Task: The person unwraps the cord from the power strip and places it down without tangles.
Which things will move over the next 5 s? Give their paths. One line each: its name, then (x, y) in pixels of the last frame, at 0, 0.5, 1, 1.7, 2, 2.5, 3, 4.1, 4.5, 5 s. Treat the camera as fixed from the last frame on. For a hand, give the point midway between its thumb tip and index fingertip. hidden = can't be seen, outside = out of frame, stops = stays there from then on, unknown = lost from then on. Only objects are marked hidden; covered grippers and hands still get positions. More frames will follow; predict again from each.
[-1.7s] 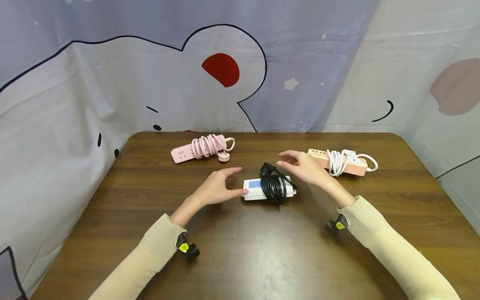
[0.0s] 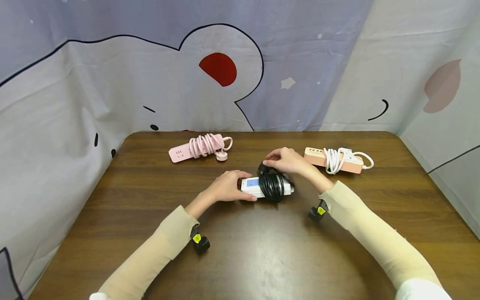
white power strip with black cord: (266, 187) (266, 188) (267, 188) (267, 189) (267, 188) (267, 188) (268, 188) (267, 186) (265, 183) (261, 177)
right hand: (264, 161) (264, 163) (262, 165) (261, 162) (261, 160) (265, 157) (265, 157) (275, 156) (282, 156) (293, 161)

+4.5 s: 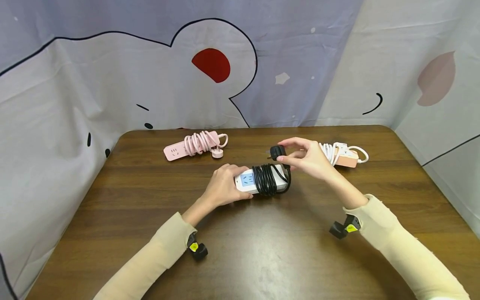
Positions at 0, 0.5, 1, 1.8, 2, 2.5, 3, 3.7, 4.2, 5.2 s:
white power strip with black cord: (261, 179) (256, 174) (253, 170) (250, 173) (250, 175) (250, 178) (253, 182) (253, 185) (251, 187) (246, 183)
left hand: (250, 183) (247, 178) (243, 175) (241, 178) (240, 179) (240, 182) (243, 186) (242, 188) (241, 189) (236, 186)
right hand: (277, 152) (288, 157) (293, 160) (298, 158) (298, 160) (302, 158) (301, 151) (303, 143) (304, 137) (314, 133)

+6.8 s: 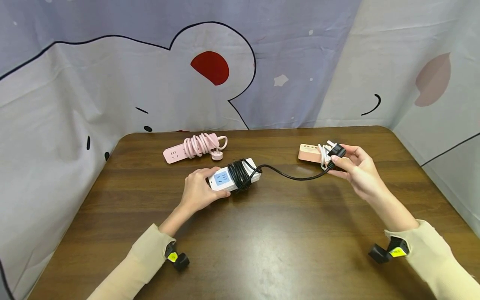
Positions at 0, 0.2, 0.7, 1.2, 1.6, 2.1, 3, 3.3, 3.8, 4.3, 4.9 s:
white power strip with black cord: (235, 176) (233, 174) (234, 172) (237, 178) (240, 181) (236, 174) (244, 181) (246, 189) (248, 194) (247, 196) (235, 187)
left hand: (226, 181) (226, 179) (224, 177) (228, 182) (230, 184) (227, 179) (234, 186) (236, 192) (237, 195) (236, 197) (225, 190)
right hand: (333, 154) (335, 159) (332, 165) (327, 165) (322, 161) (323, 159) (316, 151) (315, 144) (315, 134) (321, 123) (330, 126)

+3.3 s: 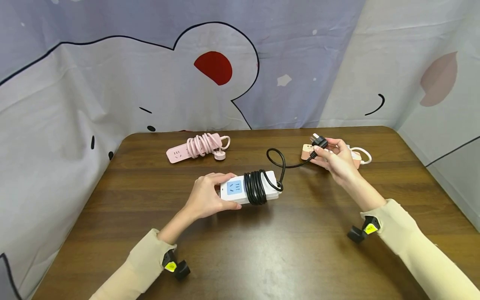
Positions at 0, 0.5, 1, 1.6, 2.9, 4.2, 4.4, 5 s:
white power strip with black cord: (250, 188) (251, 193) (250, 195) (238, 186) (232, 181) (234, 184) stops
left hand: (239, 191) (241, 195) (240, 197) (228, 190) (222, 185) (224, 188) stops
right hand: (319, 144) (318, 133) (325, 123) (334, 126) (320, 181) (322, 192) (315, 182) (276, 169)

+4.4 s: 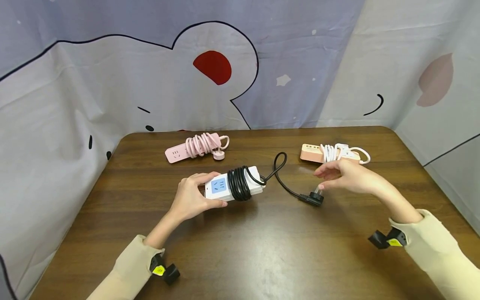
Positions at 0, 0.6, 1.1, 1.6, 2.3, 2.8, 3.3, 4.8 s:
right hand: (314, 182) (275, 169) (268, 179) (270, 185) (267, 184) (268, 184) (262, 173) (274, 160)

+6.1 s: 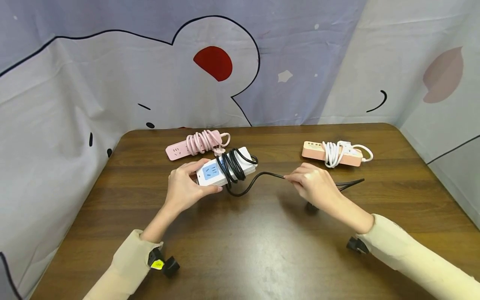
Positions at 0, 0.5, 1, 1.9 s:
white power strip with black cord: (226, 168) (234, 177) (236, 182) (236, 182)
left hand: (216, 174) (224, 179) (225, 183) (226, 185)
right hand: (288, 178) (289, 162) (293, 139) (307, 112)

